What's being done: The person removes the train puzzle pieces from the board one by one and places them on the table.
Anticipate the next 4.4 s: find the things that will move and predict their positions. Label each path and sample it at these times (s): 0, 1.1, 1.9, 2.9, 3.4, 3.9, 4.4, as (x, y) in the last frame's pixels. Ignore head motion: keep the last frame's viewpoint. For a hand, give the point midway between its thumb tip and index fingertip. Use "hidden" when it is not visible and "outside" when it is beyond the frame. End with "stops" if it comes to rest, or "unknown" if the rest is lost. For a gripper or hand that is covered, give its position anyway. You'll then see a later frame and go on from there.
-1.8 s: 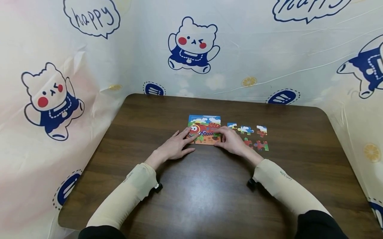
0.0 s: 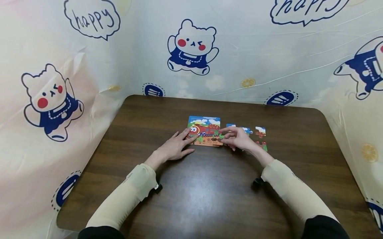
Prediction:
orange corner puzzle piece with cactus and rocks: (218, 140) (253, 162) (261, 165) stops
right hand: (215, 136) (250, 156) (258, 161) (260, 160) (262, 157) (246, 142) (219, 134)

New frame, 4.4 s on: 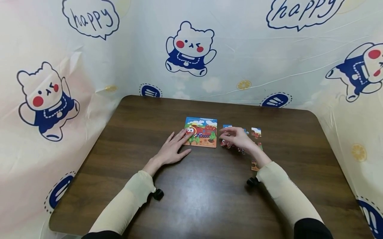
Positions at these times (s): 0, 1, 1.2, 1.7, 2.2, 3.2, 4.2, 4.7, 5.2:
orange and green edge puzzle piece: (200, 142) (200, 142) (200, 142) (200, 141) (200, 140) (220, 150) (241, 162) (242, 161) (244, 160)
right hand: (215, 134) (199, 138) (199, 137) (200, 136) (200, 136) (220, 147) (243, 159) stops

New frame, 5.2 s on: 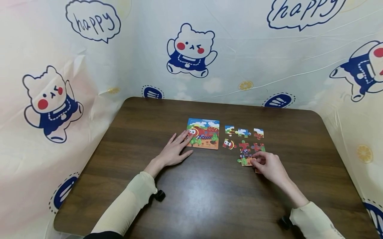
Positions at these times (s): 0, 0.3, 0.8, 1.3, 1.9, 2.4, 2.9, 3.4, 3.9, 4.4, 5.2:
orange corner puzzle piece with green cactus: (191, 143) (191, 143) (191, 143) (191, 143) (191, 142) (192, 142) (192, 142) (193, 141) (201, 143) (215, 153) (224, 163)
right hand: (246, 161) (245, 160) (224, 146) (197, 137) (189, 138) (190, 138) (191, 137) (191, 138) (199, 141) (213, 149) (220, 158)

